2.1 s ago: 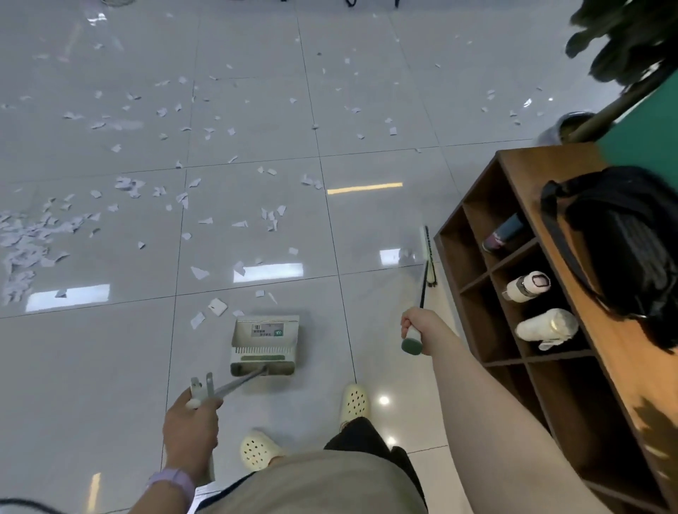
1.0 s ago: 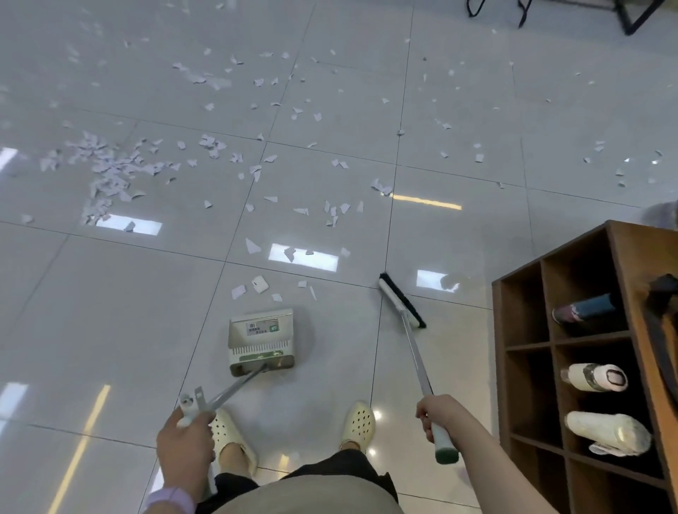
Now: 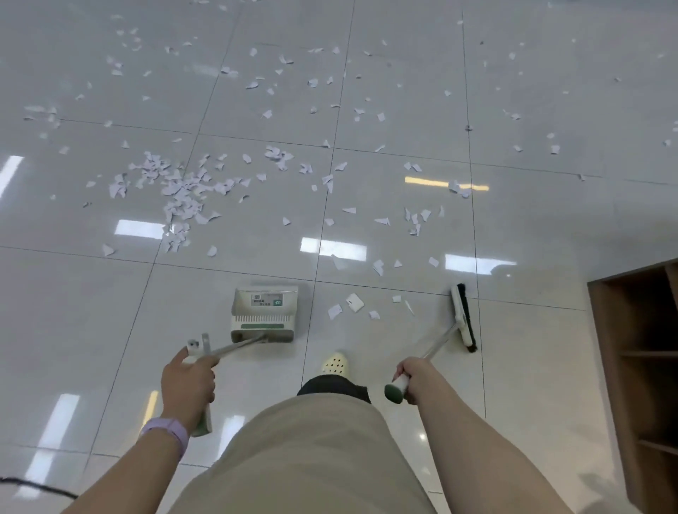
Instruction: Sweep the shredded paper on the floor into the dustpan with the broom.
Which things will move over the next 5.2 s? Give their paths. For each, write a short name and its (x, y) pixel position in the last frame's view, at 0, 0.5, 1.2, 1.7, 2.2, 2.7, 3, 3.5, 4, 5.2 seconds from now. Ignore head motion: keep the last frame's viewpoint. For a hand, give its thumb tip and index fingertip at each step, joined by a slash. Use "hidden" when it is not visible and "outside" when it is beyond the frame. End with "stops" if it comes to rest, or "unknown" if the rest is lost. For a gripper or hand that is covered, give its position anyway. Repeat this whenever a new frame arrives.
white and green broom: (447, 336) (416, 354) outside outside outside (284, 319) (248, 219) (291, 263) (345, 364) (382, 124)
long-handled white dustpan: (264, 316) (272, 295) (229, 312) (232, 359) (272, 377) (199, 278) (156, 220) (165, 204) (214, 212) (299, 149)
left hand: (212, 363)/(210, 362) (226, 294)/(226, 293) (207, 293)/(215, 280) (200, 338)/(212, 330) (219, 375)/(240, 366) (156, 290)/(164, 285) (126, 241)/(130, 229) (153, 227)/(162, 216) (189, 228)/(198, 221) (272, 169)/(274, 157)
right hand: (401, 381)/(402, 375) (363, 392)/(357, 397) outside outside outside (229, 343)/(230, 338) (248, 264)/(258, 263) (259, 291)/(262, 286) (321, 322)/(321, 319) (360, 167)/(369, 164)

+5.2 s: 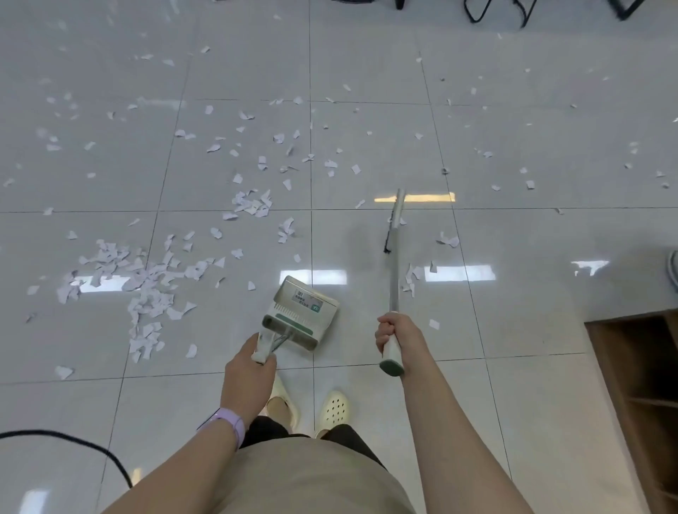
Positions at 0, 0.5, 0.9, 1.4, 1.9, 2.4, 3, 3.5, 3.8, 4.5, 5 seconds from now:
white and green broom: (394, 270) (491, 379) (426, 282) (412, 148) (546, 204) (449, 152) (326, 216) (299, 390) (339, 272) (338, 161) (152, 300)
long-handled white dustpan: (301, 315) (320, 281) (330, 238) (348, 199) (415, 178) (372, 188) (281, 309) (290, 468) (300, 367) (296, 259) (199, 357)
left hand: (272, 351)/(271, 331) (292, 284)/(290, 269) (300, 247)/(302, 240) (341, 210)/(339, 202) (384, 191)/(384, 183) (350, 209)/(343, 200) (290, 349)/(295, 348) (305, 464)/(295, 457) (313, 379)/(307, 375) (311, 290)/(311, 281) (212, 378)/(208, 371)
right hand: (376, 324)/(387, 322) (437, 355)/(441, 355) (392, 301)/(399, 295) (405, 184)/(418, 180) (490, 184)/(497, 178) (416, 175)/(434, 172) (333, 263)/(338, 252) (340, 374)/(337, 363) (377, 270)/(377, 262) (349, 199)/(348, 196) (210, 293)/(210, 282)

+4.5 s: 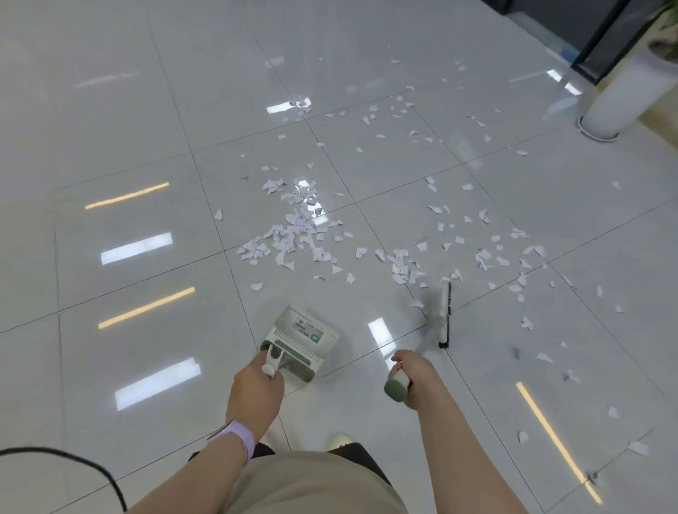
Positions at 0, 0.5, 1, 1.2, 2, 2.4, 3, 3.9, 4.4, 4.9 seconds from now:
white and green broom: (428, 334) (203, 250) (176, 239) (241, 218) (357, 160) (230, 145) (299, 152) (216, 127) (123, 100) (160, 95)
long-handled white dustpan: (299, 343) (184, 306) (126, 274) (148, 257) (240, 198) (226, 194) (219, 194) (196, 199) (128, 162) (100, 120)
shredded white paper scraps: (297, 231) (297, 231) (297, 231) (237, 175) (391, 138) (484, 239) stops
left hand: (272, 374)/(280, 370) (168, 325)/(174, 319) (107, 298)/(114, 295) (136, 277)/(141, 274) (225, 208)/(227, 207) (229, 205)/(226, 202) (199, 207)/(199, 206) (192, 207)/(195, 204) (113, 173)/(108, 173) (99, 133)/(102, 137)
right hand: (394, 366)/(396, 365) (227, 287)/(234, 283) (190, 259)/(192, 253) (252, 238)/(253, 232) (347, 188)/(353, 184) (253, 166)/(260, 161) (309, 170)/(312, 164) (231, 150)/(238, 142) (139, 117)/(144, 115) (167, 105)/(172, 104)

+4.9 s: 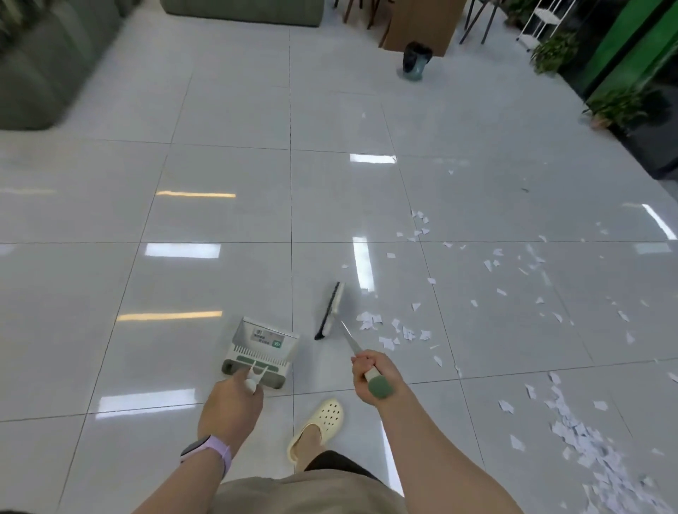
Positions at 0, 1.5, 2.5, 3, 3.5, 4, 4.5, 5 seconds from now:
white and green broom: (349, 335) (286, 225) (490, 266) (398, 176) (416, 204) (446, 191) (391, 125) (424, 129)
long-handled white dustpan: (261, 353) (212, 226) (394, 238) (365, 211) (353, 187) (359, 167) (326, 139) (361, 113)
left hand: (256, 382)/(256, 384) (197, 234)/(198, 238) (350, 224)/(349, 226) (334, 205)/(330, 199) (329, 193)/(330, 197) (327, 169)/(329, 171) (314, 144)/(316, 148) (353, 119)/(352, 124)
right hand: (356, 359)/(361, 356) (296, 247)/(299, 249) (449, 268)/(457, 265) (383, 200)/(395, 196) (404, 229)/(413, 226) (419, 204)/(424, 200) (383, 151)/(390, 146) (421, 144)/(426, 141)

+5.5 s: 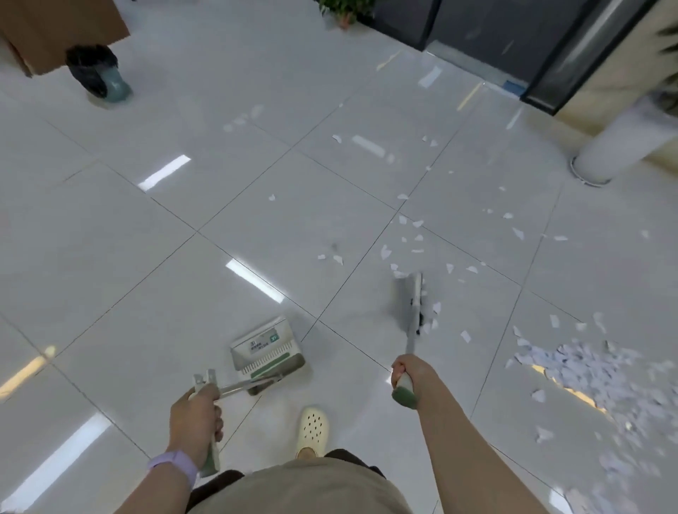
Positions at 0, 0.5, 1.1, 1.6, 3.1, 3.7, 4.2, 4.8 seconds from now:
white and green broom: (412, 331) (395, 304) (227, 207) (337, 214) (212, 91) (277, 122) (412, 152) (401, 99)
long-handled white dustpan: (267, 355) (300, 308) (183, 257) (231, 207) (190, 117) (221, 118) (310, 120) (355, 117)
left hand: (216, 397)/(215, 399) (249, 356)/(246, 355) (169, 289)/(170, 287) (210, 232)/(211, 230) (161, 134)/(166, 134) (200, 123)/(203, 125) (270, 124)/(271, 122) (320, 109)/(320, 109)
right hand: (394, 372)/(400, 367) (379, 344)/(390, 341) (234, 241)/(242, 237) (334, 239)/(335, 236) (214, 105)/(218, 111) (276, 142)/(278, 138) (382, 165)/(382, 164) (385, 110)/(390, 107)

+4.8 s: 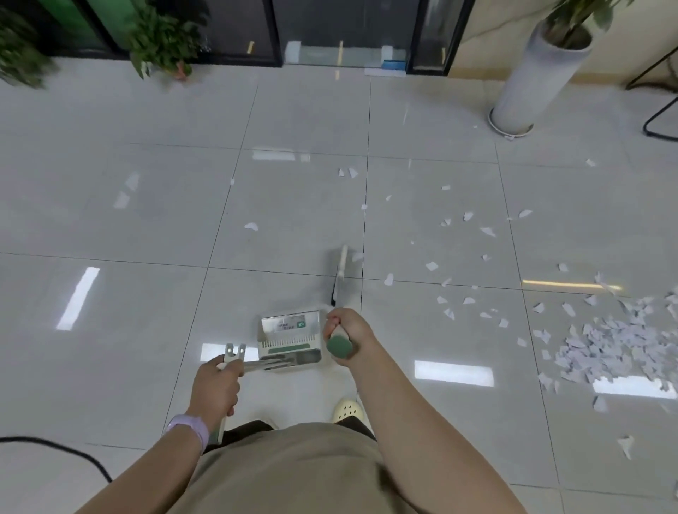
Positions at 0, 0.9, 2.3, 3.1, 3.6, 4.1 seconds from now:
white and green broom: (340, 294) (419, 227) (310, 134) (384, 109) (203, 77) (161, 91)
long-handled white dustpan: (290, 340) (248, 225) (238, 183) (296, 123) (181, 118) (116, 116)
left hand: (237, 372)/(238, 372) (211, 245)/(212, 242) (221, 201)/(223, 206) (254, 143)/(256, 146) (150, 128)/(154, 136) (113, 127)/(118, 130)
right hand: (328, 322)/(334, 318) (379, 260)/(381, 255) (318, 157)/(324, 154) (369, 137)/(376, 130) (211, 102)/(216, 94) (172, 106)/(175, 100)

